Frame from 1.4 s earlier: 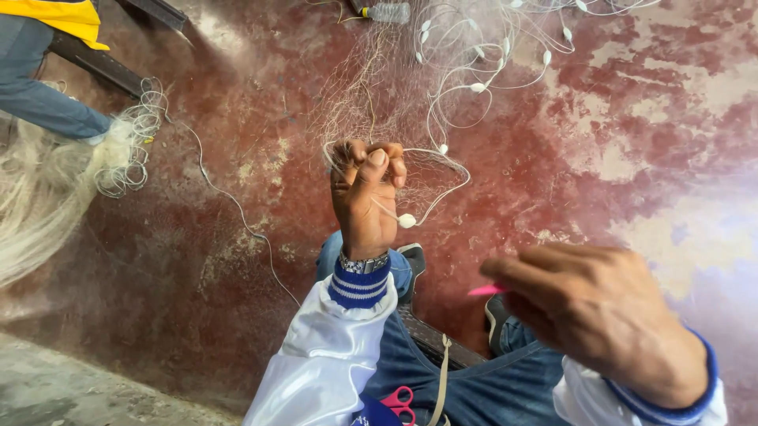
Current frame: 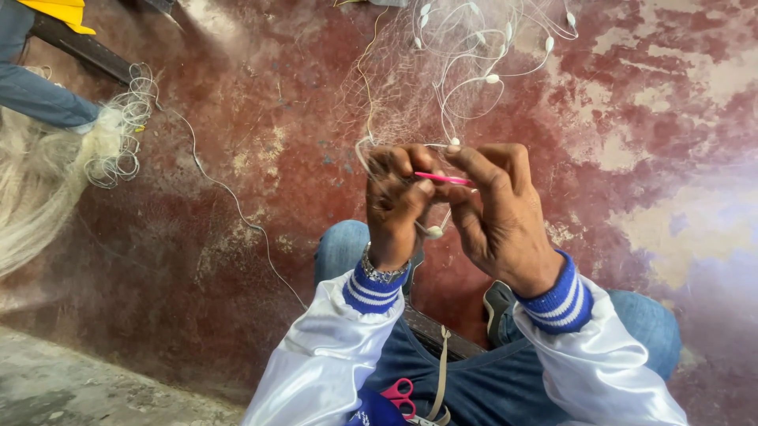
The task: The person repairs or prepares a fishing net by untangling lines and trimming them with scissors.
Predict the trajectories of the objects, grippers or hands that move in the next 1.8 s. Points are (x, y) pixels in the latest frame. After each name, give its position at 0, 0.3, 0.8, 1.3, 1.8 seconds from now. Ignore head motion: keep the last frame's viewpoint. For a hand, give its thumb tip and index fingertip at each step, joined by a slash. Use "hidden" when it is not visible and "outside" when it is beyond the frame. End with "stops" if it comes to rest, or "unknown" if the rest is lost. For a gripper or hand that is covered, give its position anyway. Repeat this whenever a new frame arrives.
pink netting needle: (445, 179) (430, 231) (478, 165) (451, 199) (587, 221)
left hand: (428, 183)/(408, 172) (462, 201)/(411, 175) (424, 173)/(403, 180) (420, 170)/(402, 179) (441, 180)/(404, 166)
right hand: (460, 189)/(460, 151) (429, 263)/(414, 241) (504, 156)/(488, 154) (462, 199)/(464, 184) (564, 223)/(554, 211)

